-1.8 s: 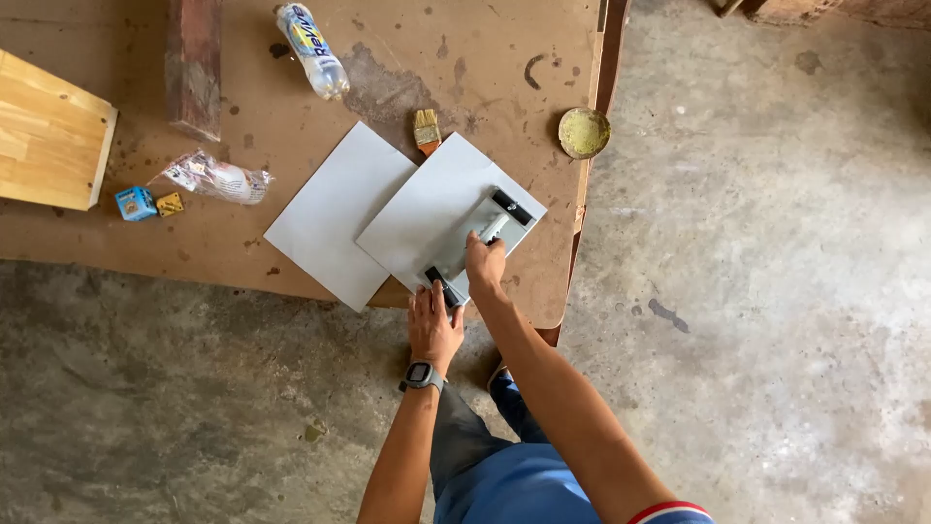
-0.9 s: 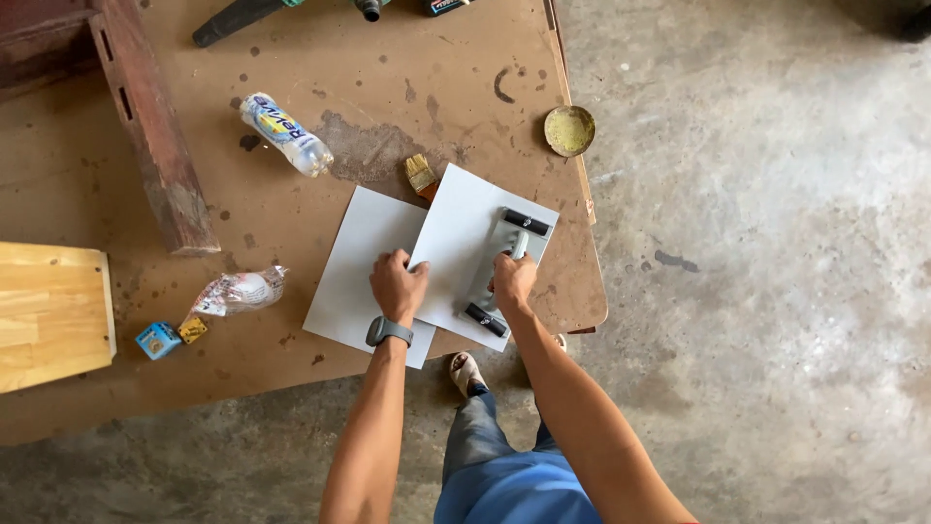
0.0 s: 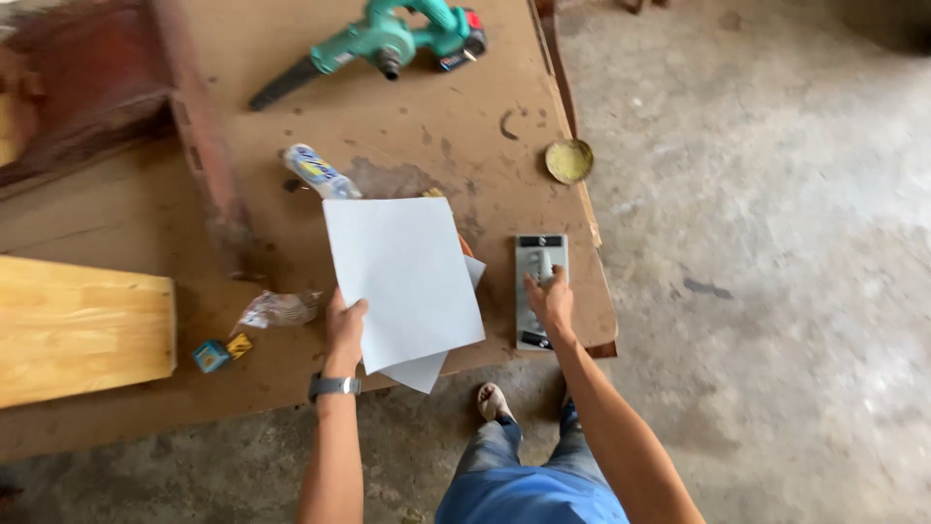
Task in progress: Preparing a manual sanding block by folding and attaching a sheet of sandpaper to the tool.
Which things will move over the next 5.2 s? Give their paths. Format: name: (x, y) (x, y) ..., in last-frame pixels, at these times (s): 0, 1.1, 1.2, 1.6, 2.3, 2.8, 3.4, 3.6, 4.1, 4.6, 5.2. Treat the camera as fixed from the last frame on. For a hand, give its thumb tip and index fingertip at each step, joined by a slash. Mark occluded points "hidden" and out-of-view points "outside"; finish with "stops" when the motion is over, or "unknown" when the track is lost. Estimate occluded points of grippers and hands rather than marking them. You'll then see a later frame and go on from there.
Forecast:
grey sandpaper sheet with blue backing: (404, 281) (441, 356) (442, 357) (425, 352) (382, 351) (396, 359) (429, 369) (428, 374) (420, 383) (430, 375) (449, 354)
left hand: (368, 299)/(348, 274) (397, 370)/(429, 331) (391, 367)/(423, 332) (392, 374)/(361, 332) (335, 383)/(306, 349) (293, 372)/(266, 344) (322, 386)/(308, 363) (319, 392)/(309, 370) (294, 445)/(267, 437) (298, 437)/(295, 463) (303, 433)/(311, 451)
right hand: (528, 275)/(554, 269) (489, 416)/(470, 336) (497, 391)/(476, 336) (470, 375)/(477, 332) (446, 356)/(476, 370) (471, 350)/(499, 360) (502, 345)/(533, 359) (504, 352)/(546, 361) (521, 351)/(535, 336) (520, 316)/(536, 313) (529, 279)/(549, 274)

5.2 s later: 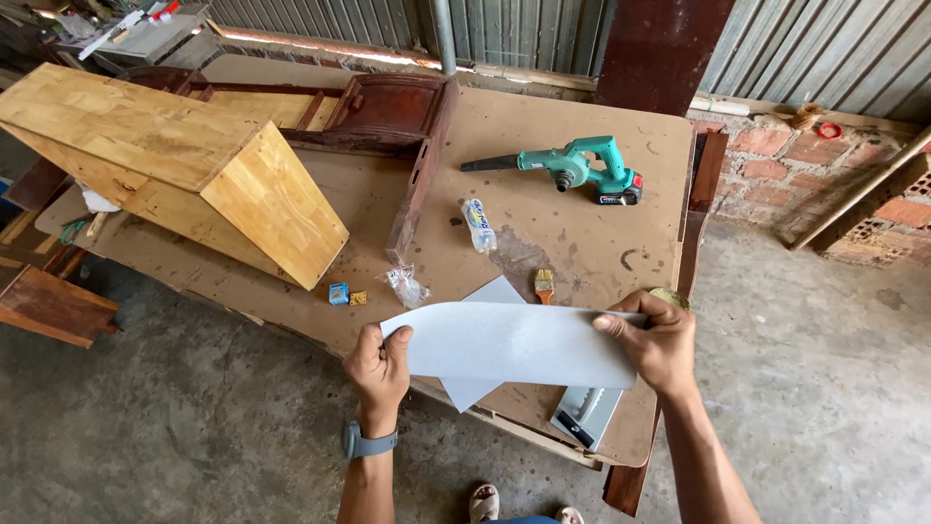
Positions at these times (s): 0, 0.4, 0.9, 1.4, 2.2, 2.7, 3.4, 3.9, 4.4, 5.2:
grey sandpaper sheet with blue backing: (509, 344) (521, 320) (463, 345) (446, 377) (485, 368) (466, 356) stops
left hand: (401, 327)/(394, 344) (416, 315)/(408, 336) (363, 388)/(362, 409) (334, 435)/(341, 453) (427, 383)/(428, 399) (413, 351)/(407, 364) (414, 352)/(407, 365) (415, 352)/(406, 364) (429, 359)/(432, 354) (438, 368)/(456, 357)
right hand: (591, 316)/(606, 322) (597, 272)/(608, 276) (528, 269)/(533, 267) (518, 298)/(526, 295) (512, 324)/(528, 322) (497, 330)/(515, 332) stops

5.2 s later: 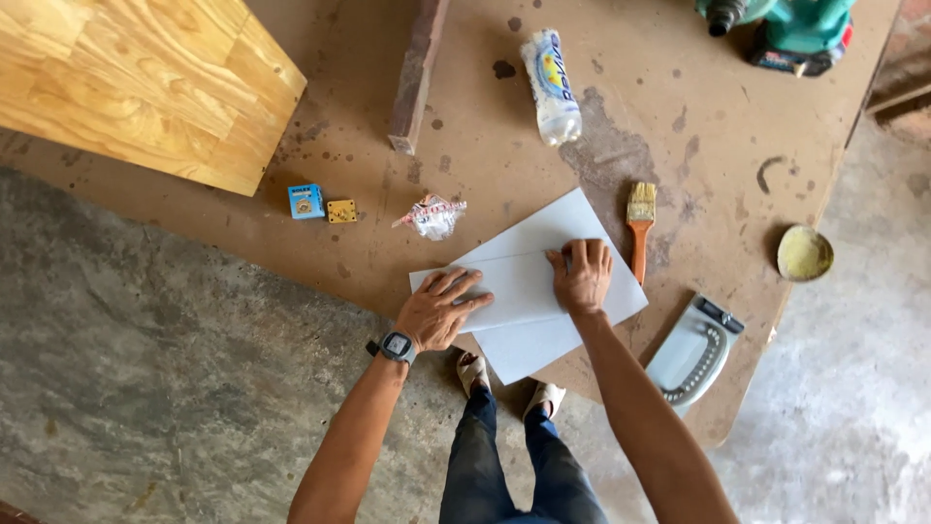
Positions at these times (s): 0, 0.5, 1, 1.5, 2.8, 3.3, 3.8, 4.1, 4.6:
grey sandpaper sheet with blue backing: (502, 293) (503, 288) (502, 286) (499, 285) outside outside outside outside hidden
left hand: (465, 310)/(492, 297) (467, 326)/(467, 306) (471, 329)/(489, 290) (484, 337)/(498, 302) outside outside outside outside unknown
right hand: (546, 252)/(568, 253) (455, 341)/(478, 302) (543, 326)/(562, 290) (534, 320)/(563, 285) outside outside outside outside outside

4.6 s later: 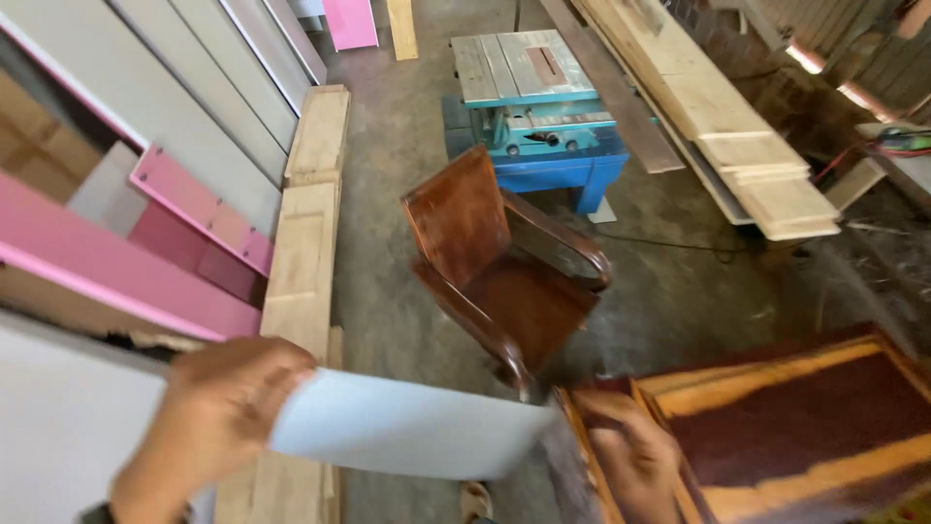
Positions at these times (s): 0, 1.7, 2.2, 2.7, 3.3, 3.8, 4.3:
grey sandpaper sheet with blue backing: (410, 426) outside outside outside outside outside outside
left hand: (319, 376)/(311, 382) outside outside unknown
right hand: (600, 428)/(582, 402) outside outside outside outside outside outside

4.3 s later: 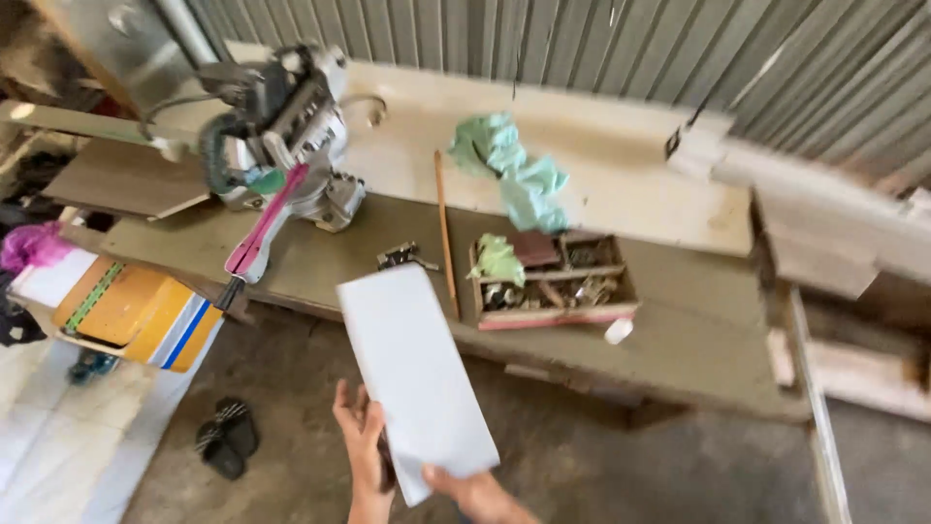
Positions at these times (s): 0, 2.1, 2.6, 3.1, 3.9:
grey sandpaper sheet with blue backing: (416, 381) hidden hidden (423, 409) outside
right hand: (422, 464)/(427, 424) (495, 280)/(520, 249) unknown

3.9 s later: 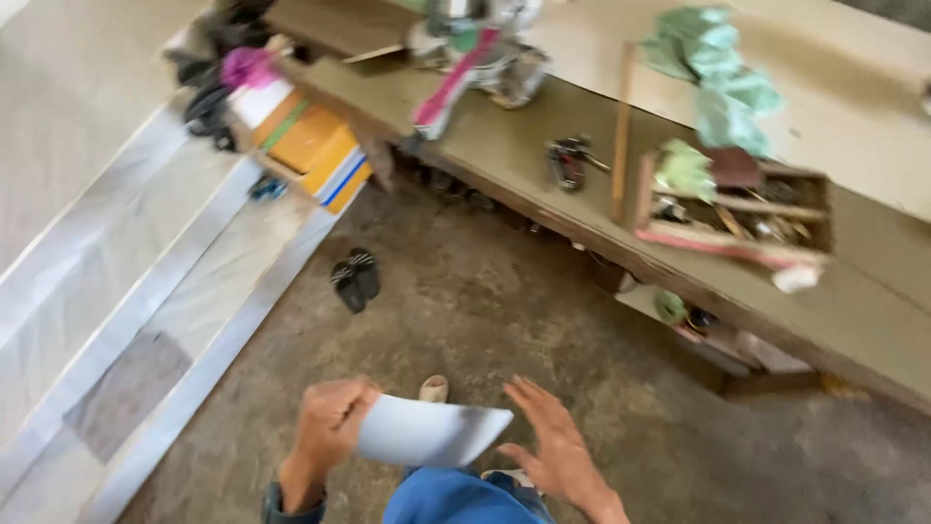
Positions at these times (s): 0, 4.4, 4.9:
grey sandpaper sheet with blue backing: (429, 432) (249, 218) (236, 176)
silver utility knife: hidden (325, 156) (346, 155)
left hand: (373, 394)/(378, 409) (250, 230)/(248, 232) (249, 186)/(257, 190)
right hand: (498, 446)/(507, 387) (326, 151)/(335, 157) (334, 159)/(349, 161)

